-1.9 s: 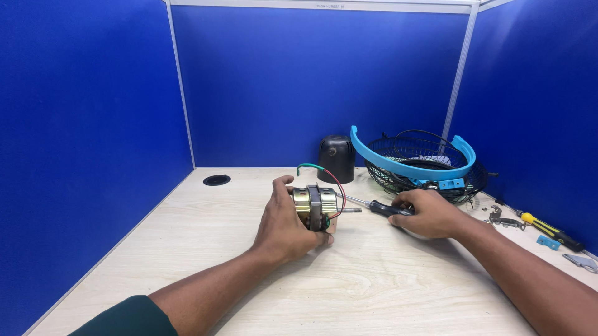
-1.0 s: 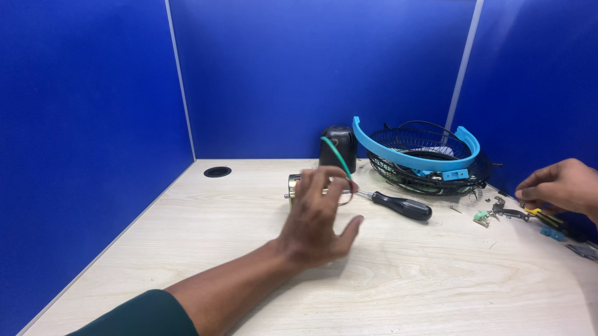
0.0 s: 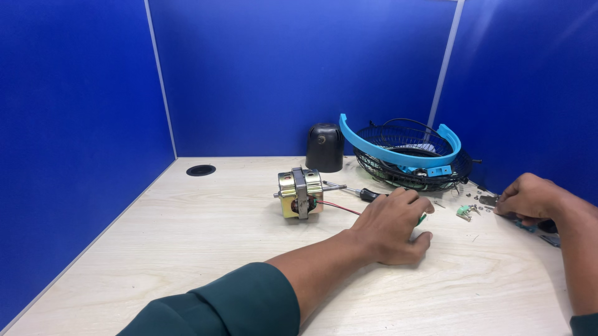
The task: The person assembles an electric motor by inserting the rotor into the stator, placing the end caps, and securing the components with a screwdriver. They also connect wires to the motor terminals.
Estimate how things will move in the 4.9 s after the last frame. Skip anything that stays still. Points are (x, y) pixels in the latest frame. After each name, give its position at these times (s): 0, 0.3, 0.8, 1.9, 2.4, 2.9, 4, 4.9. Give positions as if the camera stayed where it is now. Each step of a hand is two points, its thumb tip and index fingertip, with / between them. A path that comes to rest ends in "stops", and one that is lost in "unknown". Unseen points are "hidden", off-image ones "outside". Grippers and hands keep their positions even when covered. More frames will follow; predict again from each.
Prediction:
metal electric motor with wires: (300, 193) (300, 193) (300, 193) (300, 193) (300, 193) (300, 193) (300, 193) (277, 194)
small metal screw: hidden hidden (478, 208) (409, 199) hidden hidden (305, 176) (295, 186)
left hand: (426, 240)/(426, 214) (433, 251)/(435, 222) (431, 250)/(432, 223) (410, 206)/(405, 207) (409, 195)/(402, 198) (382, 172)/(377, 176) (259, 185)/(261, 186) (271, 192)/(270, 190)
right hand: (496, 210)/(503, 208) (490, 202)/(497, 202) (481, 210)/(484, 203) (413, 197)/(415, 200) (412, 190)/(410, 198) (384, 187)/(386, 197) (311, 180)/(312, 180) (299, 190)/(301, 186)

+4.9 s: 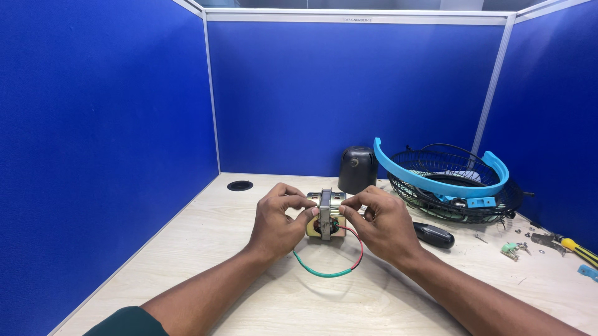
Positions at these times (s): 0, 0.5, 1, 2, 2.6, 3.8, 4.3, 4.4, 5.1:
black-handled screwdriver: (414, 230) (414, 230) (414, 230) (414, 230) (401, 228) (398, 202) (399, 208) stops
left hand: (314, 210)/(313, 209) (322, 213)/(320, 210) (323, 214)/(322, 210) (322, 208)/(318, 212) (333, 220)/(318, 215) (325, 213)/(310, 210) stops
right hand: (341, 211)/(343, 207) (341, 215)/(341, 207) (343, 217)/(340, 213) (344, 221)/(338, 213) (390, 215)/(388, 207) (432, 209)/(422, 199) (432, 214)/(422, 206) stops

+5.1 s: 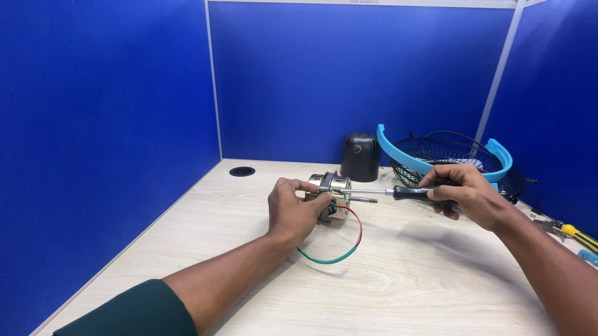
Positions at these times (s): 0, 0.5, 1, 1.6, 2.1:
left hand: (327, 196)/(312, 192) (327, 195)/(310, 191) (335, 196)/(319, 195) (343, 196)/(328, 196) (338, 196)/(323, 194)
right hand: (434, 194)/(425, 194) (426, 182)/(424, 189) (437, 183)/(433, 188) (444, 177)/(435, 192) (438, 177)/(430, 184)

